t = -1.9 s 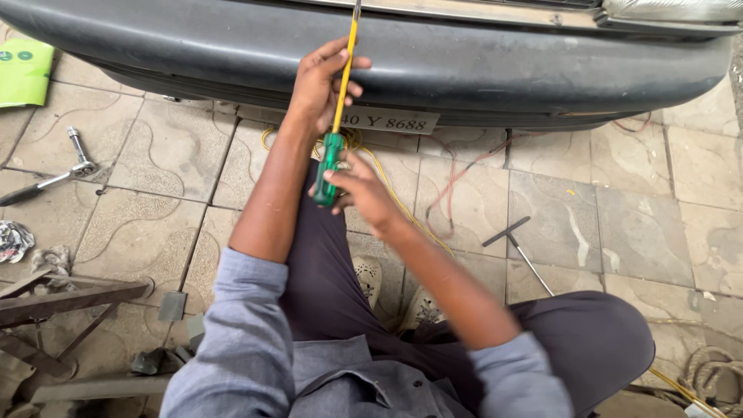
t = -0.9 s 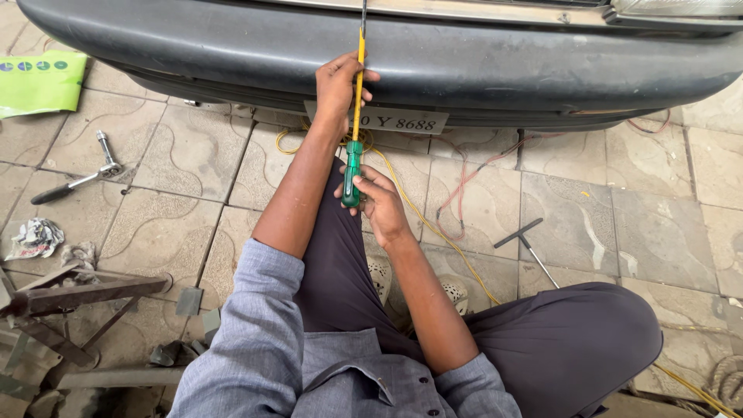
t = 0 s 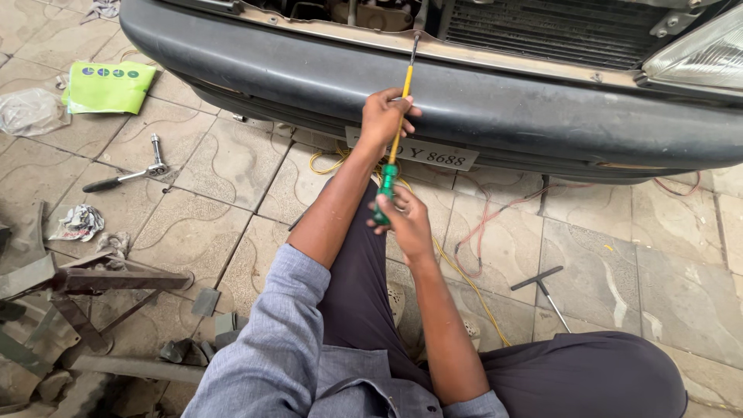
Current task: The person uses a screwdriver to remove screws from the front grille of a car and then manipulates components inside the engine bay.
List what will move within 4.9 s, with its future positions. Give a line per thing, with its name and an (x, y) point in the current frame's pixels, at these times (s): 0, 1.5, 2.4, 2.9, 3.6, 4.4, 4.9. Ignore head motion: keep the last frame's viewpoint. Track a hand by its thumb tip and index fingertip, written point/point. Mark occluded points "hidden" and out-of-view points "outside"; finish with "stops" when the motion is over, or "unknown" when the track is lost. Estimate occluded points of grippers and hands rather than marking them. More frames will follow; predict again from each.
long screwdriver with green handle and yellow shaft: (398, 130) (390, 128) (397, 127) (398, 129) (398, 127) (422, 163) (467, 152)
left hand: (409, 98)/(409, 91) (396, 92)/(402, 90) (407, 98)/(407, 89) (404, 95)/(397, 82) (403, 89)/(405, 80) (368, 74)/(394, 88) (390, 83)/(414, 92)
right hand: (377, 197)/(379, 183) (381, 198)/(369, 191) (369, 206)/(386, 187) (374, 201)/(390, 188) (387, 194)/(386, 185) (438, 216)/(445, 208) (513, 194)/(534, 190)

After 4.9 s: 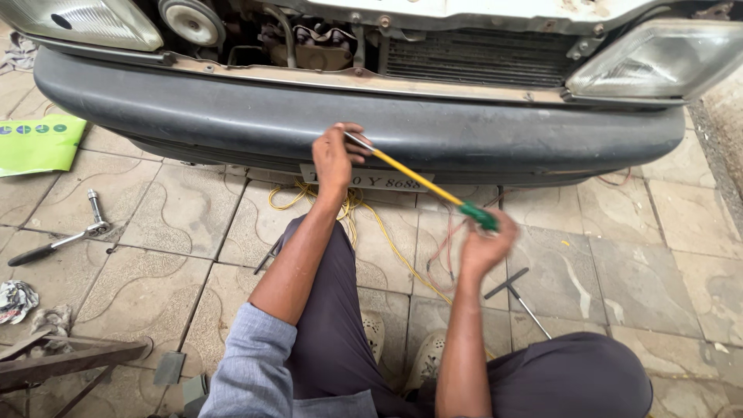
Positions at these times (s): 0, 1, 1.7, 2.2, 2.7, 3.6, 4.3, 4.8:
long screwdriver with green handle and yellow shaft: (421, 181) outside outside outside outside outside outside outside
left hand: (337, 124)/(362, 130) outside outside (384, 18)/(380, 1) outside outside outside outside

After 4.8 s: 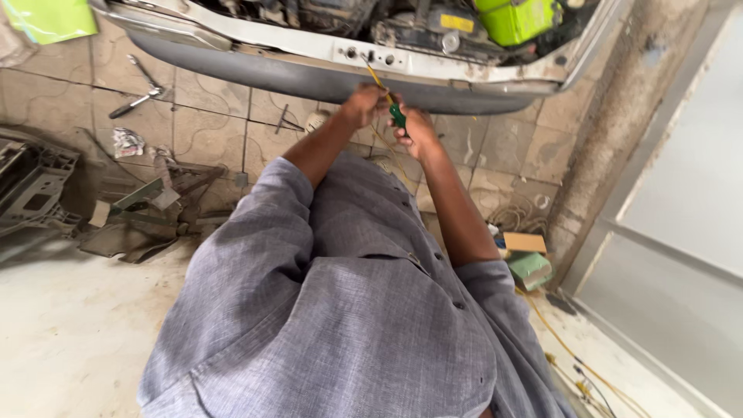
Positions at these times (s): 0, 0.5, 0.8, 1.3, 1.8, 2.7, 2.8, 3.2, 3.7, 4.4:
long screwdriver with green handle and yellow shaft: (385, 94) (383, 99) (377, 96) (366, 88) (356, 96) (345, 99) (346, 100) (352, 105) (366, 92) (343, 82)
left hand: (389, 90)/(392, 93) (386, 91)/(392, 96) (388, 96)/(388, 100) (374, 84)/(366, 83) (367, 95)/(359, 89) (352, 100)/(353, 101) (352, 100)/(353, 102) (359, 101)/(359, 102) (366, 92)/(360, 73) (355, 84)/(357, 74)
right hand: (396, 109)/(393, 109) (392, 112)/(392, 113) (385, 124)/(394, 111) (375, 128)/(384, 107) (360, 132)/(371, 119) (355, 149)/(353, 122) (354, 152)/(351, 124) (356, 146)/(363, 131) (377, 113)/(385, 106) (352, 114)/(356, 99)

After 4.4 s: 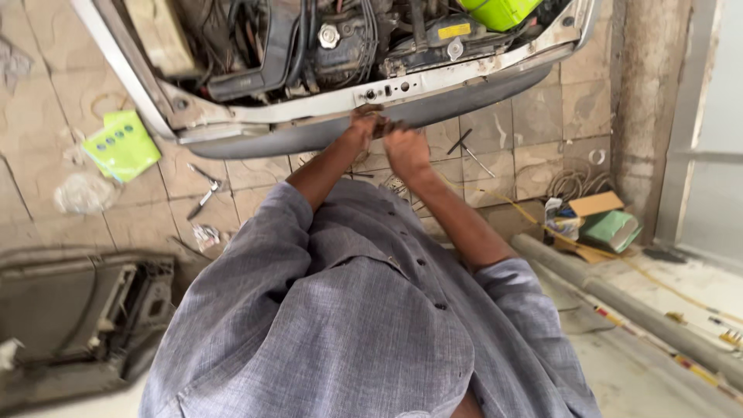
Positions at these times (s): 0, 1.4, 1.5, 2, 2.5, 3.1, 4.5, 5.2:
long screwdriver with green handle and yellow shaft: (376, 118) (382, 125) (379, 121) (381, 122) (381, 121) (373, 120) (362, 148) (296, 170)
left hand: (386, 116)/(384, 107) (388, 118)/(389, 120) (389, 120)/(389, 121) (392, 122)/(392, 124) (389, 123)/(380, 118) (382, 119)/(385, 120) (357, 124)/(340, 108) (254, 129)/(257, 127)
right hand: (394, 144)/(393, 129) (397, 149)/(398, 131) (398, 152)/(397, 134) (401, 151)/(401, 136) (397, 152)/(399, 141) (391, 143)/(391, 137) (376, 191)/(379, 175) (318, 203)/(321, 190)

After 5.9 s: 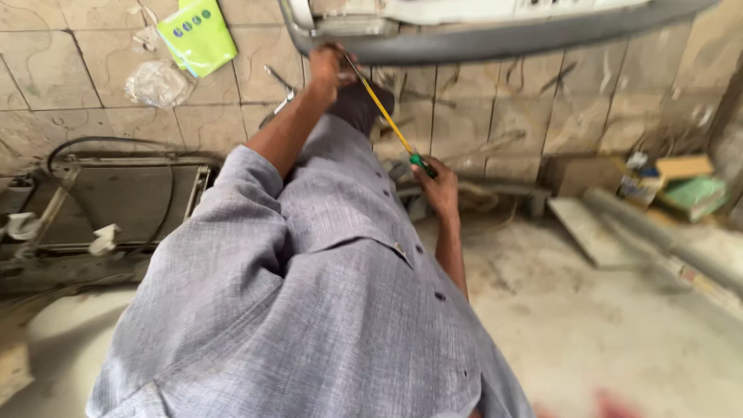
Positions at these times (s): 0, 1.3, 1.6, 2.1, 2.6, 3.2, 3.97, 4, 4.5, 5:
long screwdriver with green handle and yellow shaft: (390, 121) (319, 44) (320, 41) (317, 39) (319, 42) (314, 31) (297, 6) (298, 8) (290, 5) (301, 4)
left hand: (335, 48)/(341, 47) (313, 8)/(318, 2) (314, 11)/outside (310, 12)/(311, 0) (312, 11)/(313, 0) (308, 1)/outside outside outside outside outside
right hand: (413, 168)/(417, 159) (314, 82)/(331, 65) (313, 82)/(331, 67) (313, 82)/(328, 68) (313, 81)/(329, 67) (312, 70)/(325, 54) (285, 33)/outside (283, 27)/outside (267, 35)/(278, 7) (281, 34)/(291, 3)

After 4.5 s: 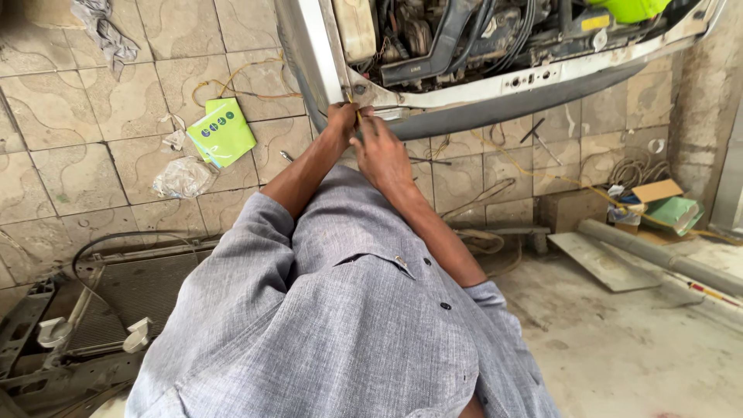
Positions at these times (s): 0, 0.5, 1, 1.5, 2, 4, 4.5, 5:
long screwdriver with green handle and yellow shaft: (356, 116) (364, 115) (366, 118) (399, 165) hidden (607, 231) (655, 209) (616, 187)
left hand: (356, 101)/(362, 103) (359, 102)/(362, 101) (364, 105)/(353, 96) (367, 115)/(371, 116) (381, 131)/(384, 132) unknown
right hand: (357, 143)/(366, 123) (366, 140)/(374, 119) (378, 150)/(375, 129) (427, 199)/(425, 190) (436, 240)/(437, 236) (597, 252)/(590, 257) (640, 233)/(637, 233) (637, 214)/(634, 214)

